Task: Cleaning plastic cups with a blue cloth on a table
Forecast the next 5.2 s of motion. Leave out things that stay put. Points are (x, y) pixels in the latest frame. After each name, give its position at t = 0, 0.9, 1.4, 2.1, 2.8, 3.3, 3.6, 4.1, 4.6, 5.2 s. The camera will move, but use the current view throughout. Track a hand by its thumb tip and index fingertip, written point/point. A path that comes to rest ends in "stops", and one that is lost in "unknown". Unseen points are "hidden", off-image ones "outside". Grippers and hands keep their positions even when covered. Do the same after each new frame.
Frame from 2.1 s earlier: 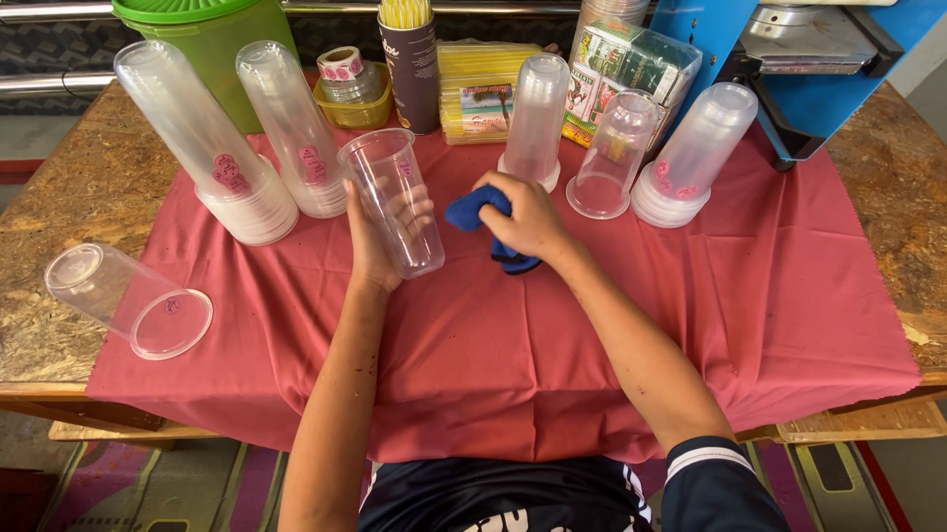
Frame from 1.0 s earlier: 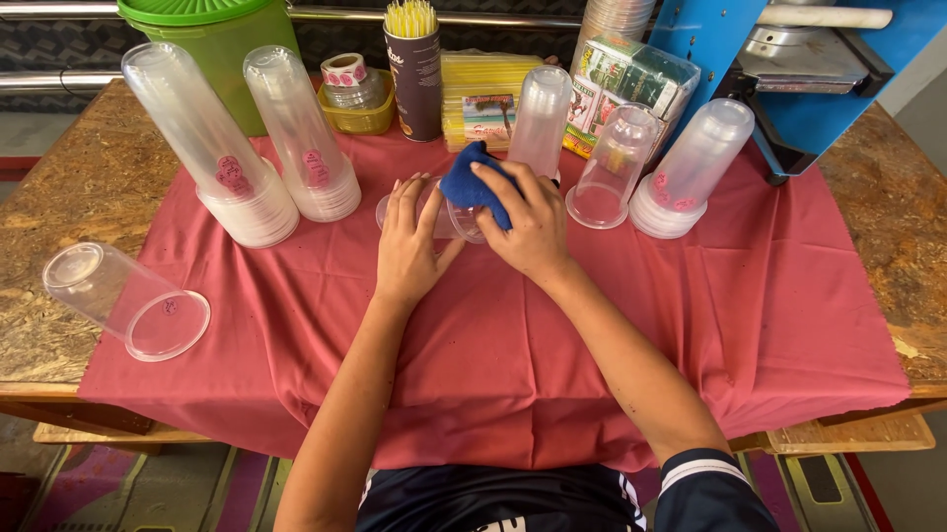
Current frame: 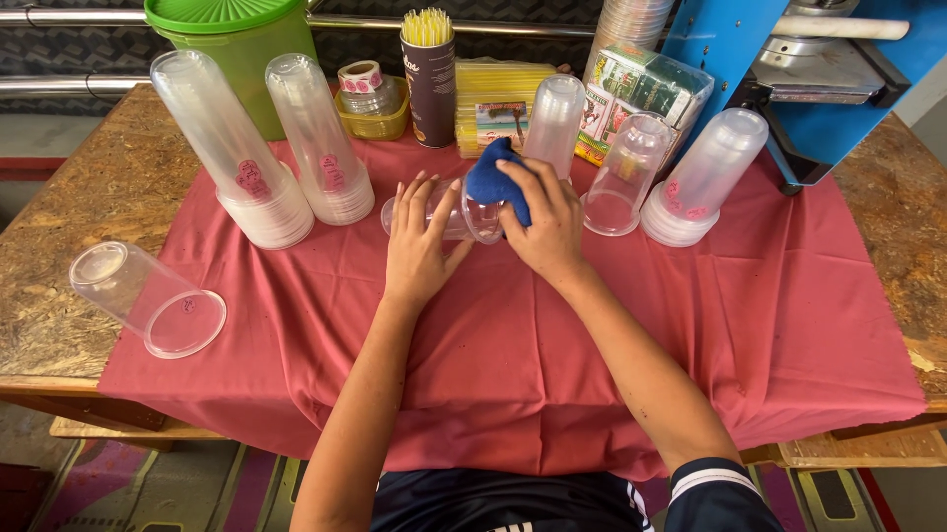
clear plastic cup with pink sticker: (444, 213) (397, 192) (395, 196) (388, 194) (392, 194) (391, 192) (393, 192) (389, 191) (412, 186) (416, 157)
blue cloth: (499, 180) (482, 201) (493, 231) (486, 255) (493, 244) (490, 252) (493, 248) (482, 233) (465, 248) (465, 248)
left hand: (477, 232)/(457, 180) (422, 198)/(349, 170) (407, 185)/(356, 189) (388, 182)/(361, 192) (398, 184)/(364, 192) (395, 183)/(364, 184) (396, 183)/(368, 180) (387, 178)/(371, 173) (403, 188)/(395, 173) (408, 186)/(401, 170)
right hand: (506, 198)/(497, 161) (490, 211)/(481, 179) (480, 224)/(479, 211) (470, 245)/(469, 239) (479, 233)/(477, 229) (472, 242)/(471, 237) (477, 238)/(475, 231) (473, 243)/(482, 219) (458, 235)/(457, 217) (460, 224)/(487, 159)

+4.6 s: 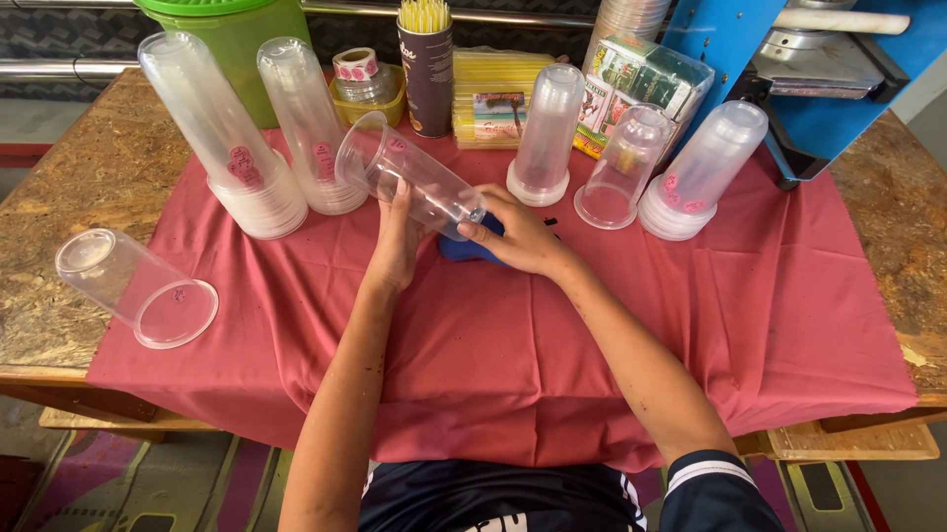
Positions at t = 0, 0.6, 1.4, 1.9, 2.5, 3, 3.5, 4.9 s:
clear plastic cup with pink sticker: (411, 177) (416, 148) (402, 101) (321, 15) (297, 104) (298, 104) (303, 113) hidden
left hand: (402, 179)/(393, 164) (407, 178)/(400, 161) (422, 211)/(381, 176) (426, 214)/(390, 189) (426, 217)/(392, 192) (425, 216)/(392, 196) (402, 206)/(340, 190) (379, 178)/(294, 172)
right hand: (458, 228)/(457, 209) (461, 216)/(488, 150) (469, 146)/(500, 95) (372, 14)/outside (287, 88)/(262, 32) (277, 74)/(276, 49) (286, 80)/(282, 57) (294, 90)/(287, 61)

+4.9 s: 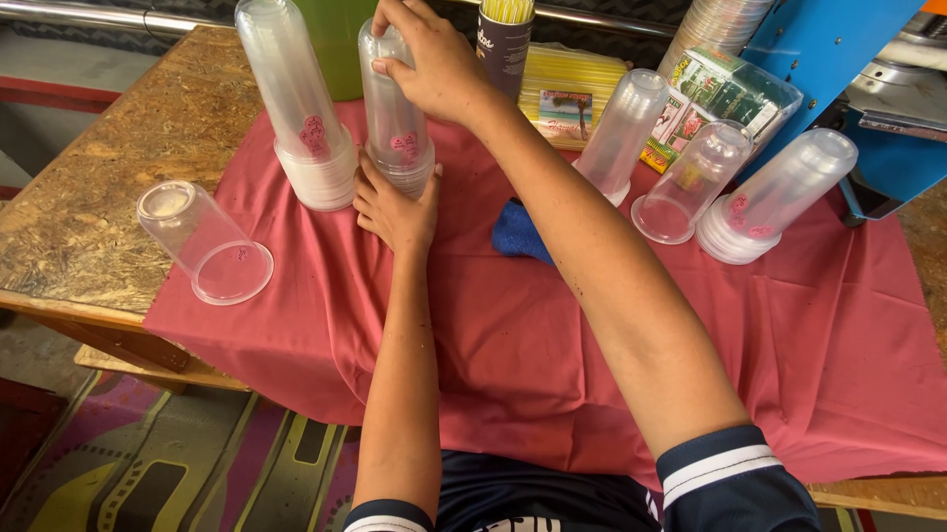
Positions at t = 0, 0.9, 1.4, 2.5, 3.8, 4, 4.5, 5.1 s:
short stack of clear cups: (621, 136) (621, 136) (621, 136) (621, 136) (579, 176) stops
left hand: (440, 166)/(358, 149) (439, 169)/(360, 159) (438, 171)/(361, 158) (508, 175)/(440, 144) (569, 243)/(523, 166) (569, 246)/(520, 168) (567, 245)/(514, 179) (565, 231)/(507, 187)
right hand: (380, 68)/(380, 37) (392, 70)/(386, 37) (392, 70)/(385, 41) (588, 143)/(680, 117) (603, 140)/(588, 151) (601, 143)/(597, 154) (595, 147)/(593, 164) (592, 138)/(595, 152)

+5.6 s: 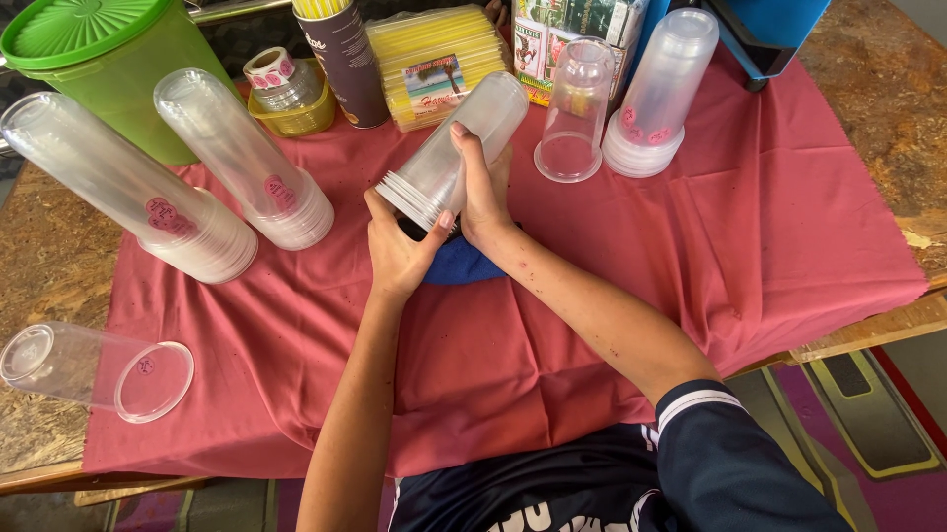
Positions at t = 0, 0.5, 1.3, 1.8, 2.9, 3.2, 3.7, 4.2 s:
short stack of clear cups: (454, 151) (455, 147) (445, 146) (446, 147) (434, 132) (484, 105) stops
clear plastic cup with pink sticker: hidden hidden (458, 140) (468, 142) (464, 128) (474, 110) (460, 129) (448, 131)
left hand: (455, 212)/(396, 194) (443, 200)/(402, 181) (420, 174)/(413, 162) (375, 190)/(431, 183) (444, 219)/(390, 176) (437, 202)/(413, 174) (441, 212)/(420, 177) (413, 191)/(405, 150)
right hand: (441, 117)/(472, 122) (444, 117)/(477, 125) (432, 123)/(478, 104) (445, 122)/(515, 77) (471, 127)/(444, 85) (464, 127)/(475, 80) (450, 145)/(471, 86) (436, 148)/(476, 58)

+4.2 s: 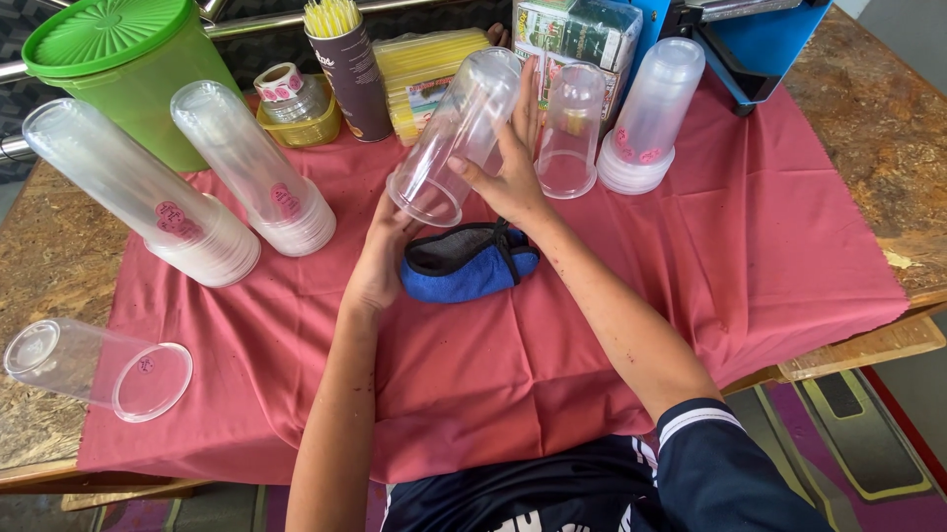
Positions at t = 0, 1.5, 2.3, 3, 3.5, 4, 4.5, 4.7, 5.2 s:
blue cloth: (468, 263) (462, 274) (463, 260) (459, 216) (430, 166) (434, 229) (433, 247) (434, 214) (435, 196)
clear plastic cup with pink sticker: (451, 145) (358, 198) (364, 198) (368, 200) (391, 211) (375, 207) (375, 210) (387, 212) (403, 218)
left hand: (416, 201)/(410, 162) (316, 194)/(357, 194) (323, 194)/(359, 191) (331, 190)/(360, 184) (363, 193)/(409, 191) (345, 194)/(396, 196) (348, 200)/(402, 207) (350, 190)/(407, 197) (364, 201)/(385, 191)
right hand: (440, 161)/(480, 78) (420, 293)/(409, 245) (423, 257)/(441, 222) (446, 223)/(449, 179) (444, 188)/(426, 138) (428, 222)/(408, 183) (426, 246)/(399, 211) (427, 206)/(413, 159) (437, 181)/(427, 142)

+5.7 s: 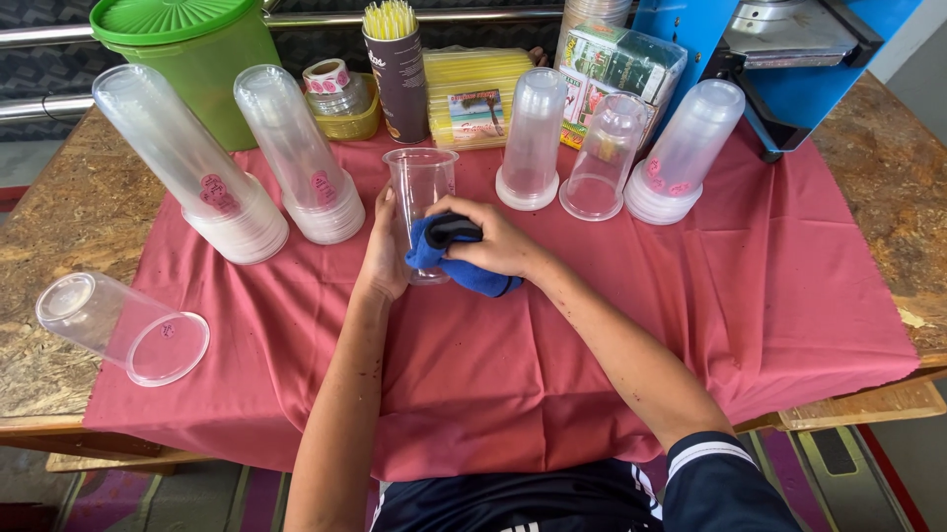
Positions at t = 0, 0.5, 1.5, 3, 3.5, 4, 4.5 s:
blue cloth: (456, 256) (472, 237) (448, 204) (470, 218) (457, 224) (420, 211) (445, 208)
clear plastic cup with pink sticker: (423, 213) (437, 220) (431, 241) (429, 226) (424, 232) (422, 227) (426, 224)
left hand: (388, 188)/(392, 175) (414, 194)/(431, 193) (398, 176)/(457, 196) (410, 223)/(414, 193) (409, 195)/(422, 206) (399, 185)/(429, 199) (387, 176)/(430, 178)
right hand: (444, 253)/(422, 217) (460, 232)/(437, 196) (434, 241)/(430, 194) (389, 294)/(365, 279) (353, 353)/(328, 324) (394, 276)/(381, 173) (454, 245)/(442, 187)

